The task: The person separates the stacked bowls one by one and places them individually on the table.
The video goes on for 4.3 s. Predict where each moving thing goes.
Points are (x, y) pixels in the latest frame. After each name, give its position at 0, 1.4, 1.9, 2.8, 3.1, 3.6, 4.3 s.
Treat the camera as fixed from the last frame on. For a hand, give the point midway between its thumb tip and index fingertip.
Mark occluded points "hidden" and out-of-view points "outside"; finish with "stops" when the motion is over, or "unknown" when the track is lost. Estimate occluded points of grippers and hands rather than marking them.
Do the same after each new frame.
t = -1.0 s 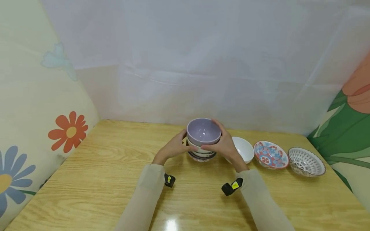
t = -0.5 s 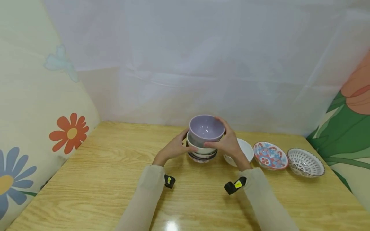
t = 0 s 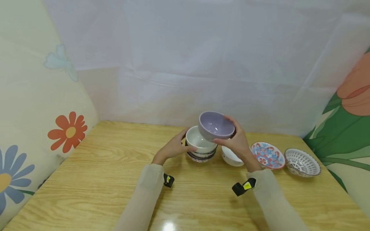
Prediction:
purple bowl: (216, 126) (224, 162) (211, 179) (203, 186) stops
right hand: (213, 129) (222, 164) (210, 181) (202, 187) (204, 184) (206, 179) (210, 154)

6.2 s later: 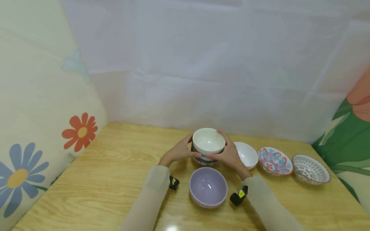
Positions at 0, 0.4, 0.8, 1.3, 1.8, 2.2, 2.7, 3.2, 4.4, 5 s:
plain cream bowl: (209, 142) (212, 136) (221, 137) (235, 149) (245, 168) (250, 181) (252, 187) (250, 190) (250, 190) (246, 188)
right hand: (206, 142) (210, 138) (219, 138) (233, 150) (244, 169) (249, 182) (250, 188) (249, 190) (249, 188) (250, 180)

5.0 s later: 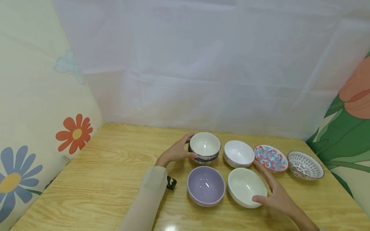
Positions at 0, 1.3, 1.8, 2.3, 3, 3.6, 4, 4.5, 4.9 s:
white bowl with dark rim: (205, 146) (205, 146) (205, 146) (205, 146) (204, 145) (204, 145) (206, 143) (214, 138) (223, 137)
right hand: (247, 177) (223, 145) (218, 140) (208, 143) (203, 145) (202, 144) (204, 142) (212, 138) (222, 137)

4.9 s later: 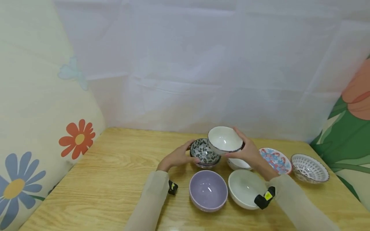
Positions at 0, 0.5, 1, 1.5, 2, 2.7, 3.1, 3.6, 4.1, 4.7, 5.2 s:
white bowl with dark rim: (225, 141) (242, 146) (258, 155) (270, 165) (278, 173) (289, 187) (290, 193) (291, 196) stops
right hand: (224, 140) (240, 145) (257, 154) (269, 163) (278, 172) (288, 184) (291, 191) (291, 194) stops

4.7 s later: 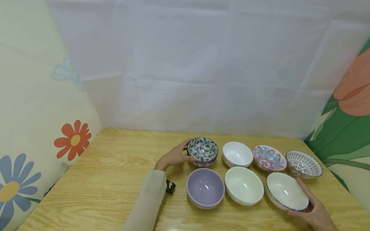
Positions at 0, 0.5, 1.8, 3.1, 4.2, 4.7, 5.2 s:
right hand: (288, 192) (288, 191) (280, 163) (243, 137) (217, 140) (208, 145) (205, 148)

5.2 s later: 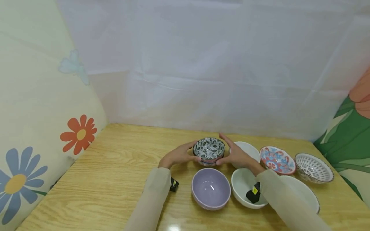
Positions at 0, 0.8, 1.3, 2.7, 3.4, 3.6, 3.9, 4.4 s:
leaf-patterned bowl: (209, 150) (208, 150) (209, 147) (241, 139) (262, 144) (268, 146) (275, 150) (287, 157)
right hand: (211, 147) (207, 149) (207, 147) (240, 139) (262, 145) (268, 146) (275, 150) (287, 157)

